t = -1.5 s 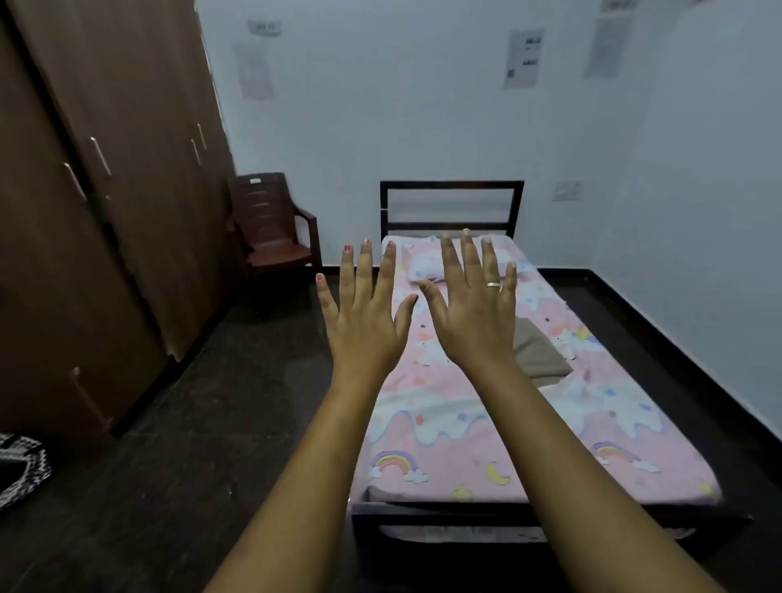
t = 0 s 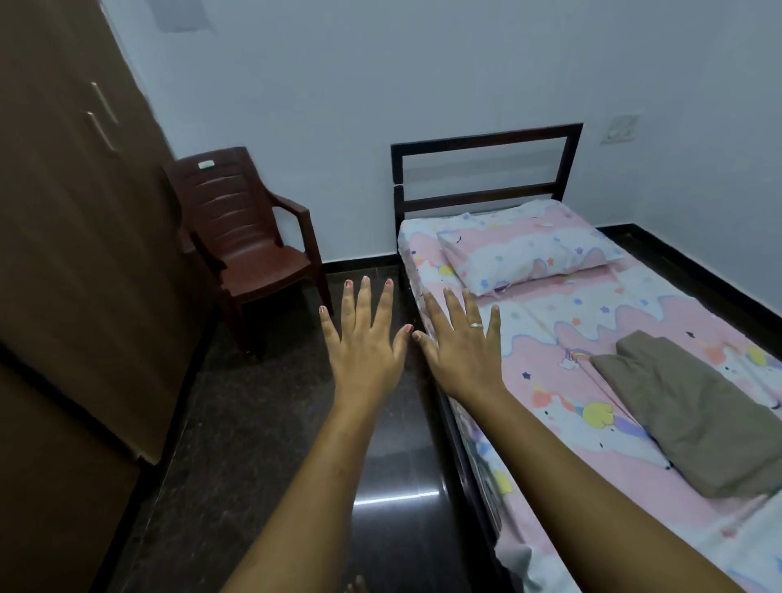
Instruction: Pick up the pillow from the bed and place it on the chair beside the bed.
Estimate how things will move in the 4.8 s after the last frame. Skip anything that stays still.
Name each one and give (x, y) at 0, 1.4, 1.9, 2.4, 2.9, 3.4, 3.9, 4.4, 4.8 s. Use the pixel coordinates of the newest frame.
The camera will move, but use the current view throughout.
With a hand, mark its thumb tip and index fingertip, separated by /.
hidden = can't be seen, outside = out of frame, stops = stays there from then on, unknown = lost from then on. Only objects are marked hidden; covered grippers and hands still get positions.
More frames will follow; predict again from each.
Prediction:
pink and white cartoon pillow: (528, 249) (528, 249) (528, 249) (528, 249) (512, 252) (511, 238) (490, 195) (433, 151) (373, 142)
left hand: (408, 323)/(385, 277) (467, 162)/(468, 149) (494, 170)/(501, 163) (506, 199)/(507, 201) (509, 225)/(501, 227) (511, 212)/(498, 224) (478, 176)/(470, 189) (415, 129)/(411, 140) (345, 122)/(341, 138)
right hand: (418, 328)/(430, 285) (467, 170)/(479, 157) (486, 180)/(501, 175) (515, 224)/(524, 234) (540, 251)/(544, 268) (538, 225)/(536, 241) (516, 167)/(520, 179) (460, 119)/(463, 129) (395, 113)/(398, 119)

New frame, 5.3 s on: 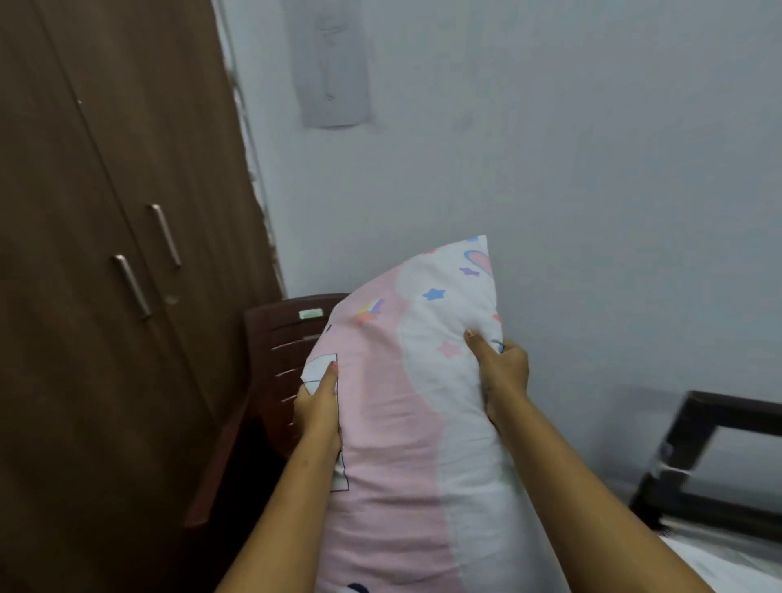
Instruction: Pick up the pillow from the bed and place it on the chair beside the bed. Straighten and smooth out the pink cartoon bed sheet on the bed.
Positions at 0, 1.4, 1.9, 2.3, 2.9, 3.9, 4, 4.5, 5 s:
pink and white cartoon pillow: (409, 410) (318, 368) (324, 378) (324, 382) (331, 385) (331, 385) (331, 385) hidden hidden
left hand: (333, 362)/(325, 372) (321, 398)/(321, 406) (323, 391)/(328, 399) (290, 336)/(286, 330) (302, 353)/(288, 331) (488, 415)/(498, 388) (536, 450)/(549, 421) outside (774, 581)/(775, 564)
right hand: (465, 331)/(473, 350) (302, 301)/(302, 307) (310, 314)/(311, 316) (302, 334)/(300, 314) (324, 351)/(325, 336) (517, 426)/(529, 388) (569, 462)/(586, 421) outside outside

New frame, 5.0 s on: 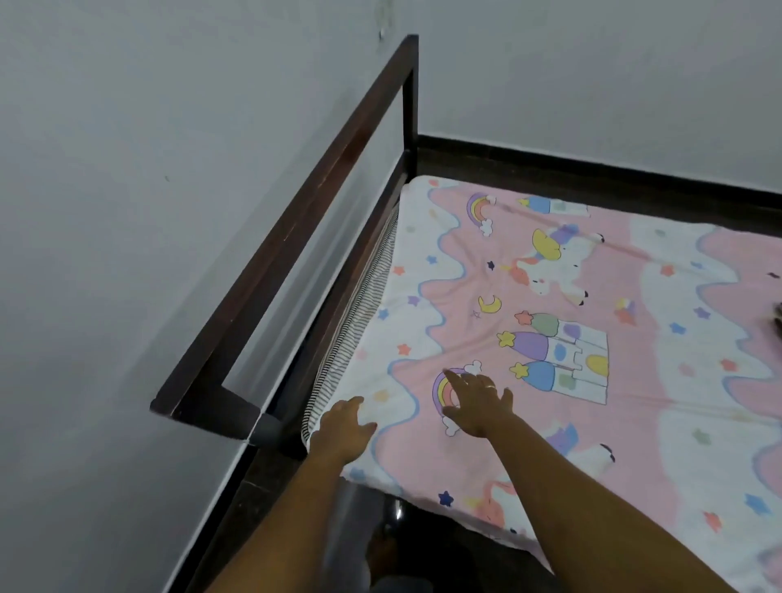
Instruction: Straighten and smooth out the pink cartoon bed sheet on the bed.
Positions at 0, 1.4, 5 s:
pink cartoon bed sheet: (599, 361) (487, 326) (451, 350)
left hand: (376, 422)/(360, 396) (326, 403)/(329, 374) (323, 477)/(313, 456)
right hand: (443, 402)/(446, 366) (361, 294)/(355, 291) (307, 350)/(307, 345)

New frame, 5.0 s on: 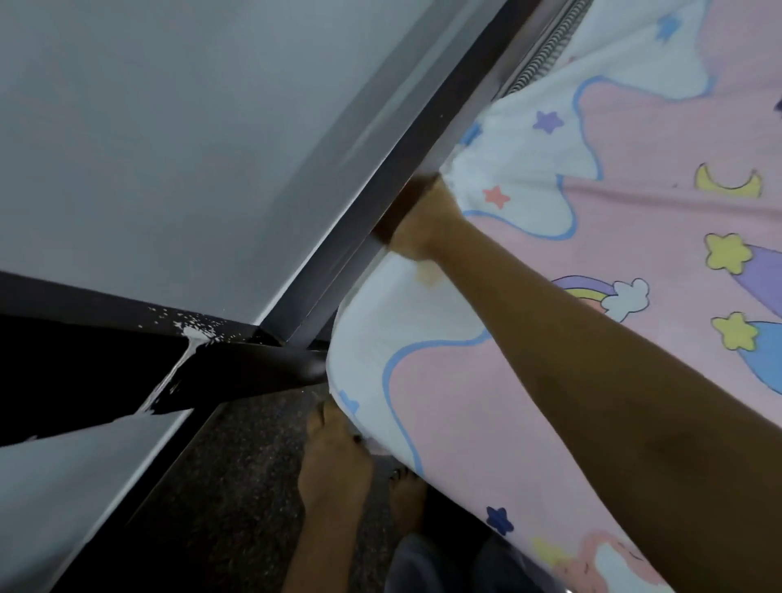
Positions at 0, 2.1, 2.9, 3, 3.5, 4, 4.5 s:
pink cartoon bed sheet: (599, 269) (594, 241) (635, 383) (641, 404) (642, 422) (628, 420) (604, 417)
left hand: (349, 437)/(341, 393) (506, 209)/(472, 171) (367, 418)/(370, 404) (381, 425)/(407, 440) (362, 445)/(360, 418) (363, 400)/(336, 384) (352, 390)/(339, 382)
right hand: (366, 204)/(369, 196) (532, 56)/(530, 31) (417, 375)/(435, 328) (370, 398)/(390, 340) (445, 425)/(467, 368) (406, 439)/(411, 375) (399, 420)/(411, 360)

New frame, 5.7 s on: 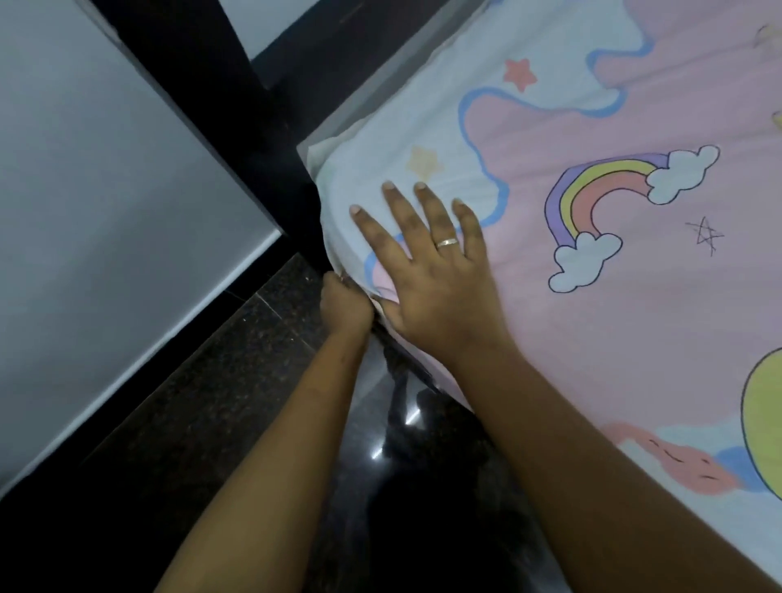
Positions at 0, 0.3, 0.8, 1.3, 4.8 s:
pink cartoon bed sheet: (611, 269) (587, 247) (558, 275) (554, 305) hidden
left hand: (351, 276)/(348, 281) (348, 277)/(354, 278) (344, 291)/(340, 291) (290, 301)/(293, 300) unknown
right hand: (391, 269)/(371, 200) (366, 277)/(362, 202) (361, 286)/(370, 198) (357, 312)/(339, 257) unknown

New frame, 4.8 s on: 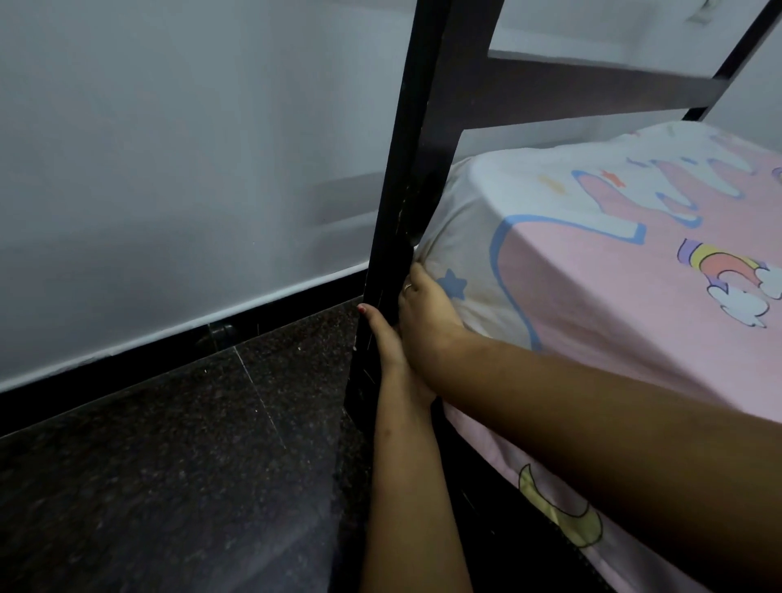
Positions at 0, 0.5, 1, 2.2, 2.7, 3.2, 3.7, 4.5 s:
pink cartoon bed sheet: hidden hidden (715, 289) (594, 354) (751, 320) outside outside outside

